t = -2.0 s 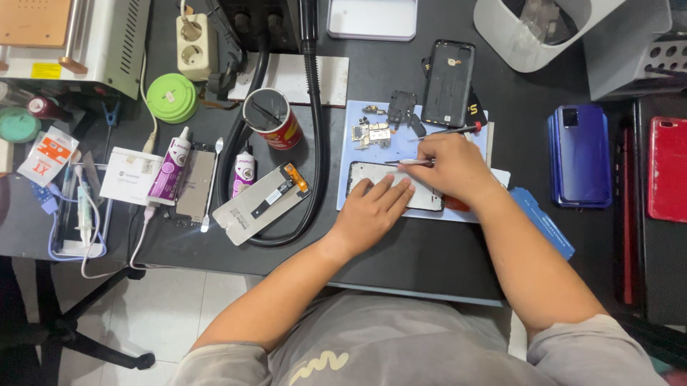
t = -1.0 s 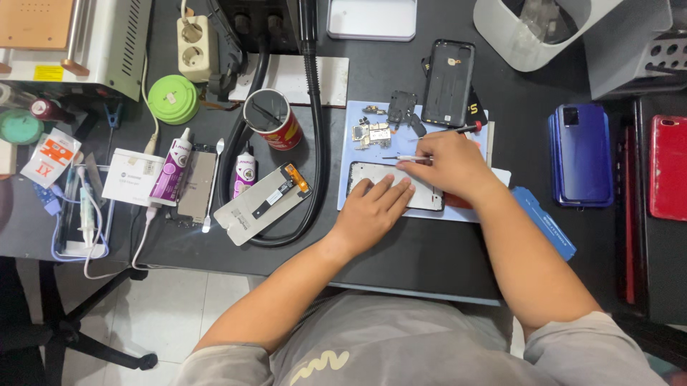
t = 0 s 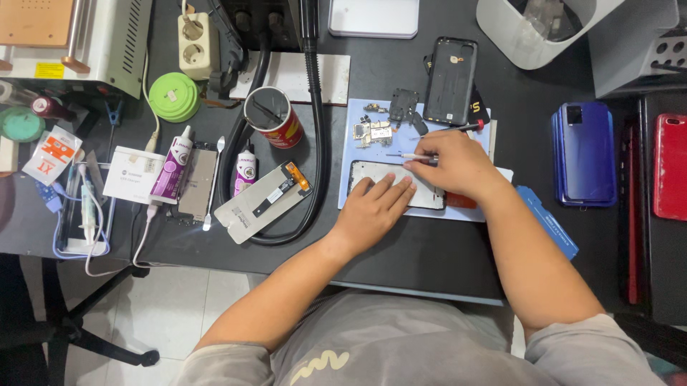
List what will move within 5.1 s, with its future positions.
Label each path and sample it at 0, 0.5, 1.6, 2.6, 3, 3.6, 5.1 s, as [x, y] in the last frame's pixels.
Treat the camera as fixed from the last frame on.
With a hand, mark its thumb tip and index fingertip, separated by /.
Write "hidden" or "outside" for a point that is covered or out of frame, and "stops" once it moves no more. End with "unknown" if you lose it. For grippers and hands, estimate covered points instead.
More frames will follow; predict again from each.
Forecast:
slim silver craft knife: [416, 157] [408, 153] [418, 151] [393, 167] [393, 168] [425, 152] [425, 170]
right hand: [402, 167]/[421, 163] [393, 165]/[426, 165] [403, 154]/[412, 153] [404, 171]/[403, 162] [405, 169]/[404, 161] [413, 167]/[422, 150] [436, 183]/[418, 170]

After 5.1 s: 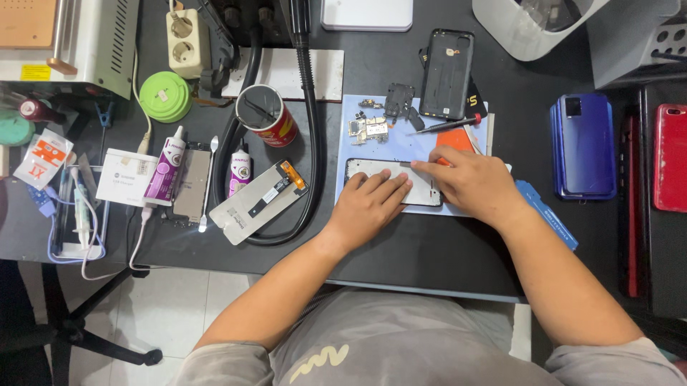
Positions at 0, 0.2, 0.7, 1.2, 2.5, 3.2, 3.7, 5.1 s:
slim silver craft knife: [423, 165] [423, 164] [415, 164] [415, 164] [410, 162] [411, 161] [407, 161] [412, 157]
left hand: [401, 205]/[408, 181] [401, 205]/[407, 181] [400, 204]/[407, 182] [399, 205]/[406, 181] [397, 205]/[399, 175] [389, 194]/[399, 172] [392, 195]/[400, 172] [394, 196]/[405, 171]
right hand: [434, 178]/[415, 166] [434, 177]/[415, 164] [435, 178]/[412, 166] [432, 175]/[411, 163] [427, 176]/[409, 158] [429, 176]/[409, 159] [426, 174]/[406, 158] [405, 164]/[405, 153]

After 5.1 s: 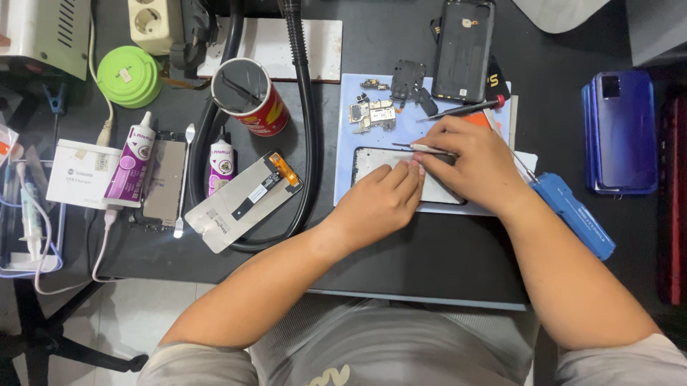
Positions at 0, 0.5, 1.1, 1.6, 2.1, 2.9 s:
slim silver craft knife: [426, 149] [398, 157] [411, 148] [427, 145] [416, 152] [413, 153]
right hand: [418, 158]/[418, 145] [418, 161]/[416, 150] [418, 155]/[418, 143] [427, 154]/[425, 135] [438, 163]/[418, 149] [437, 168]/[417, 152]

